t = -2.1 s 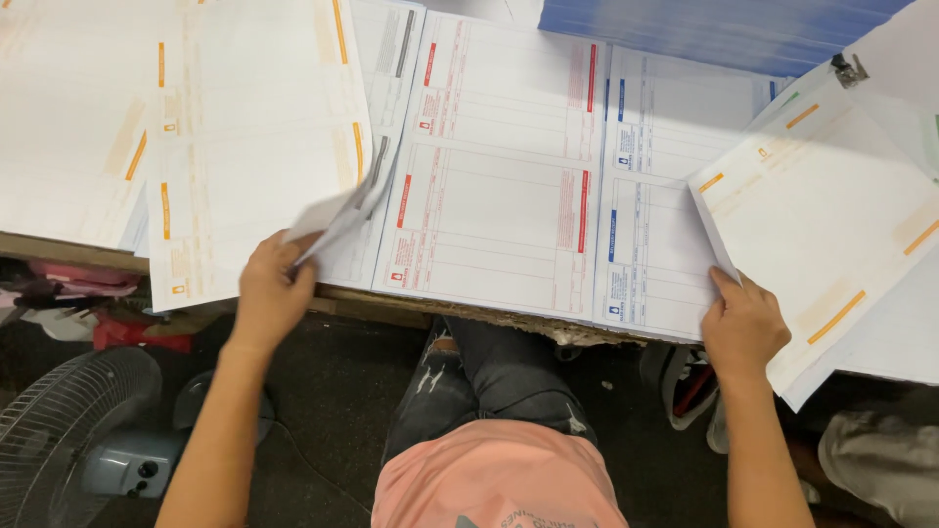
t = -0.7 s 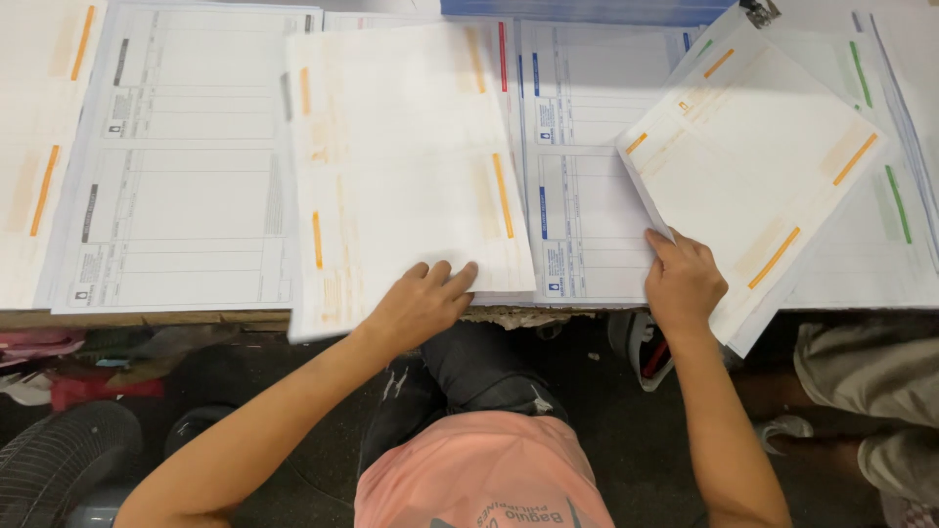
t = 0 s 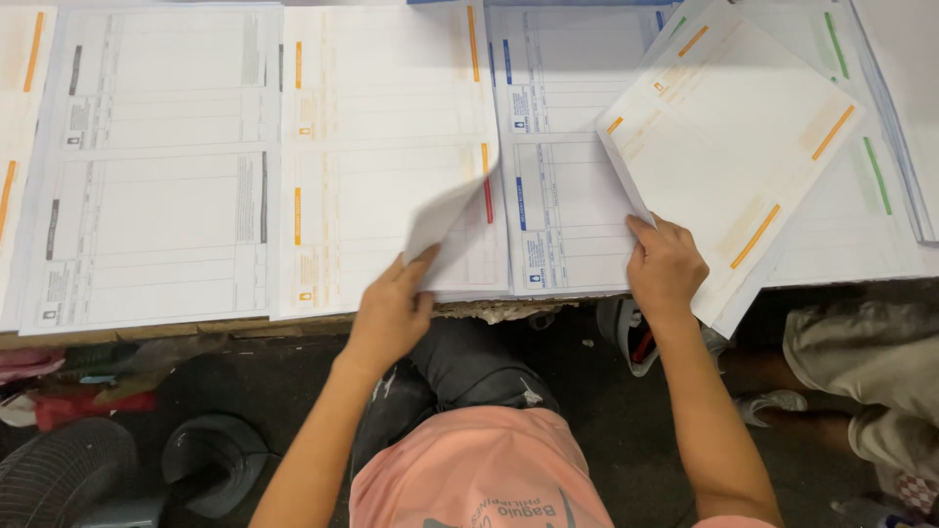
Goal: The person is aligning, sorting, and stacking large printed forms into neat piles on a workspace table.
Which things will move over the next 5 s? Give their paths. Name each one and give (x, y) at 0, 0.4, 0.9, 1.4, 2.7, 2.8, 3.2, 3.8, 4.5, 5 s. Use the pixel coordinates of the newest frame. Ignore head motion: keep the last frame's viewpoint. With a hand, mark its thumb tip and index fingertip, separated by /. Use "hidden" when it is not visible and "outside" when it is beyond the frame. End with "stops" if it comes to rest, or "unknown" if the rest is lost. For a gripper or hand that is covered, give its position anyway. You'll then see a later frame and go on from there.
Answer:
bundle of collated forms with orange-printed top sheet: (729, 158) (741, 146) (799, 155) (807, 165) (801, 169) (787, 167) (723, 136) (621, 148) (698, 190) (781, 156)
set of forms with orange-printed top sheet: (386, 158) (412, 160) (471, 161) (583, 155) (596, 148) (600, 152) (564, 180) hidden hidden hidden
left hand: (428, 286)/(433, 248) (434, 279)/(432, 274) (531, 281)/(549, 256) (654, 288)/(635, 273) (610, 268)/(639, 239) (614, 274)/(634, 255) (595, 297)/(656, 266) (568, 248)/(605, 215) (574, 301)/(584, 259) (582, 298)/(584, 254)
right hand: (645, 240)/(630, 220) (666, 231)/(663, 204) (795, 223)/(800, 191) (826, 236)/(831, 207) (819, 241)/(827, 209) (832, 233)/(842, 196) (728, 242)/(735, 259) (669, 221)/(673, 194) (770, 268)/(774, 255) (760, 270)/(810, 229)

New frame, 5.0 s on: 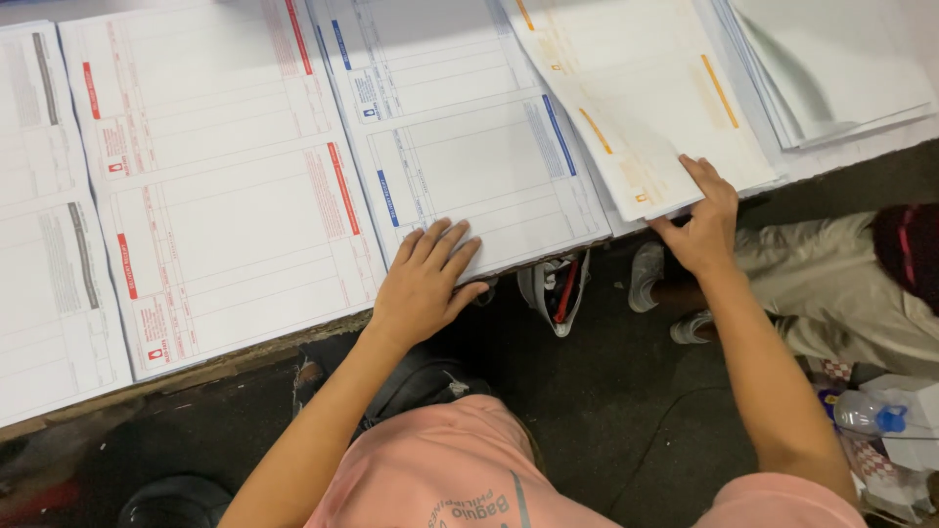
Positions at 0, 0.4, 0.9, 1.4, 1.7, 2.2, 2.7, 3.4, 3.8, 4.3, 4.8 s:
bundle of collated forms with orange-printed top sheet: (638, 95) (635, 79) (645, 75) (652, 75) (687, 75) (510, 113) (508, 141) (513, 138) (513, 140) (511, 143) (524, 128)
set of forms with orange-printed top sheet: hidden hidden hidden hidden hidden outside outside outside outside outside (84, 270)
left hand: (481, 283)/(473, 238) (477, 278)/(474, 237) (476, 281)/(473, 239) (477, 282)/(473, 241) (476, 283)/(473, 244) (434, 345)/(423, 301) outside outside outside/(3, 360) (38, 411)/(36, 374) (294, 338)/(307, 316)
right hand: (648, 211)/(680, 161) (691, 199)/(690, 175) (710, 185)/(727, 192) (722, 178)/(721, 172) (774, 137)/(791, 143) (473, 214)/(463, 202) (477, 239)/(454, 216) (480, 241)/(456, 219) (481, 241)/(456, 219) (476, 243)/(449, 223) (507, 216)/(478, 191)

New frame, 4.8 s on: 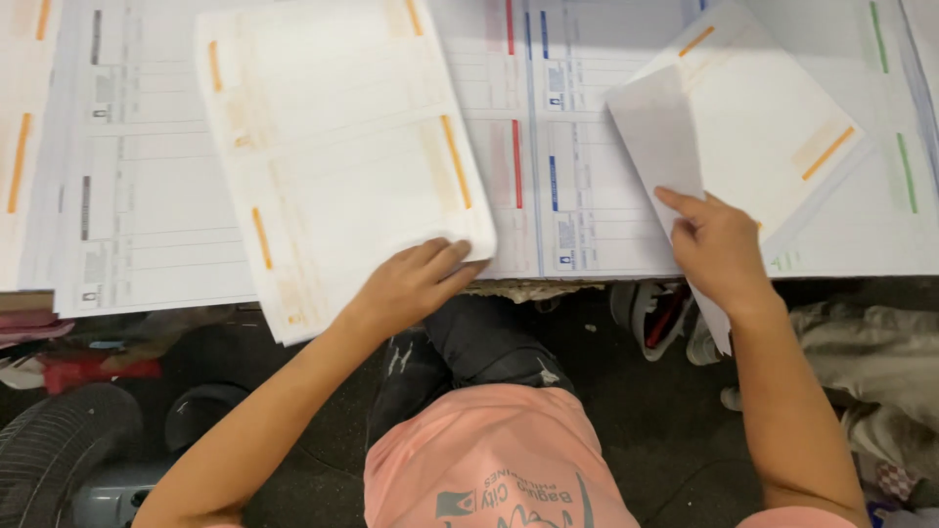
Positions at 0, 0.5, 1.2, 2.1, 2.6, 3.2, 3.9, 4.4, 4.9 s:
bundle of collated forms with orange-printed top sheet: (734, 147) (750, 163) (889, 142) (627, 117) (635, 129) (632, 117) (777, 168) (824, 147) (817, 130)
set of forms with orange-printed top sheet: (345, 161) (399, 133) (505, 156) (605, 165) hidden hidden hidden hidden hidden
left hand: (451, 279)/(469, 262) (464, 250)/(455, 247) (609, 290)/(644, 262) (590, 243)/(617, 216) (565, 246)/(567, 246) (551, 225)/(547, 192) (554, 242)/(553, 206) stops
right hand: (678, 226)/(656, 194) (753, 234)/(741, 195) outside/(936, 158) (685, 217)/(674, 181) (642, 263)/(639, 251) (698, 185)/(711, 146) (784, 248)/(791, 240) (810, 253)/(834, 237) (848, 249)/(851, 256)

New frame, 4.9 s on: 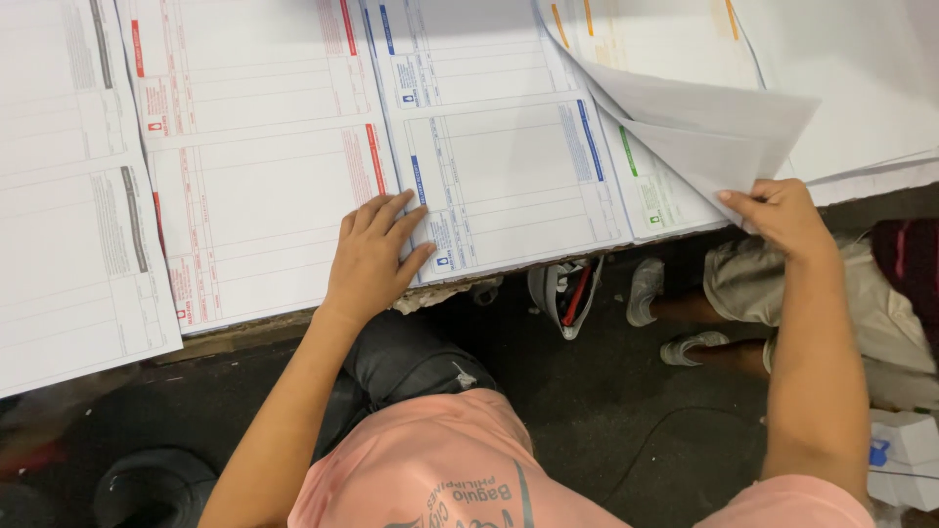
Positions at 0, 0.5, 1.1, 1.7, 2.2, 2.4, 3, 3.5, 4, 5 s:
bundle of collated forms with orange-printed top sheet: (675, 88) (687, 82) (603, 111) (578, 131) (582, 135) (581, 130) (580, 136) stops
set of forms with orange-printed top sheet: hidden hidden outside outside outside outside outside outside outside (174, 227)
left hand: (431, 246)/(420, 208) (422, 251)/(411, 213) (111, 282)/(35, 265) outside outside outside (100, 331)/(65, 295) (45, 339)/(28, 347) (23, 338)/(31, 336) (384, 302)/(349, 287)
right hand: (724, 196)/(730, 202) (734, 191)/(737, 185) (613, 202)/(636, 198) (546, 248)/(531, 227) (551, 246)/(542, 229) (550, 243)/(541, 225) (543, 240)/(532, 220) (537, 244)/(527, 222) (536, 244)/(526, 221) (531, 243)/(518, 223)

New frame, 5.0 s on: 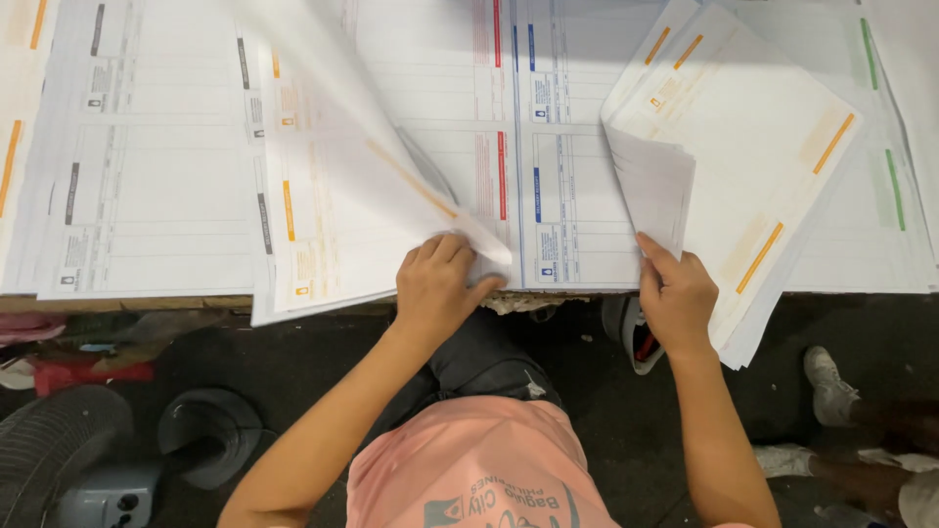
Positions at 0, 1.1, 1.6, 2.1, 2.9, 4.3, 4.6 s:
bundle of collated forms with orange-printed top sheet: (731, 169) (755, 157) (781, 59) (623, 141) (618, 120) (721, 201) (727, 183)
set of forms with orange-printed top sheet: (359, 169) (412, 155) (590, 148) hidden hidden hidden hidden
left hand: (497, 284)/(470, 262) (478, 271)/(486, 262) (623, 286)/(653, 265) (579, 264)/(586, 257) (570, 266)/(561, 261) (540, 251)/(542, 229) (538, 250)/(542, 227)
right hand: (646, 261)/(639, 238) (756, 242)/(749, 212) (832, 187)/(832, 189) (640, 262)/(646, 253) (709, 207)/(698, 172) (789, 266)/(808, 245) (803, 265)/(816, 251)

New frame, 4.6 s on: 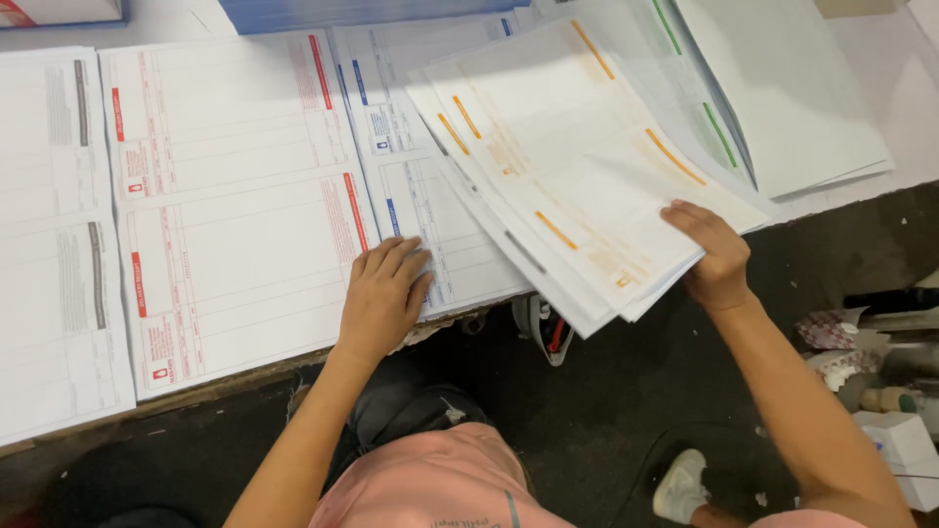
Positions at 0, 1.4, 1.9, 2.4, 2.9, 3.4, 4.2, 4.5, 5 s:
bundle of collated forms with orange-printed top sheet: (580, 169) hidden hidden (835, 9) (592, 144) (592, 81) (392, 231) (369, 126) (332, 157)
left hand: (426, 277)/(424, 253) (618, 254)/(672, 226) (611, 235)/(608, 239) (627, 227)/(621, 225) (598, 242)/(614, 226) (473, 203)/(466, 182) (241, 220)/(233, 205) (84, 204)/(89, 228) (95, 217)/(43, 214)

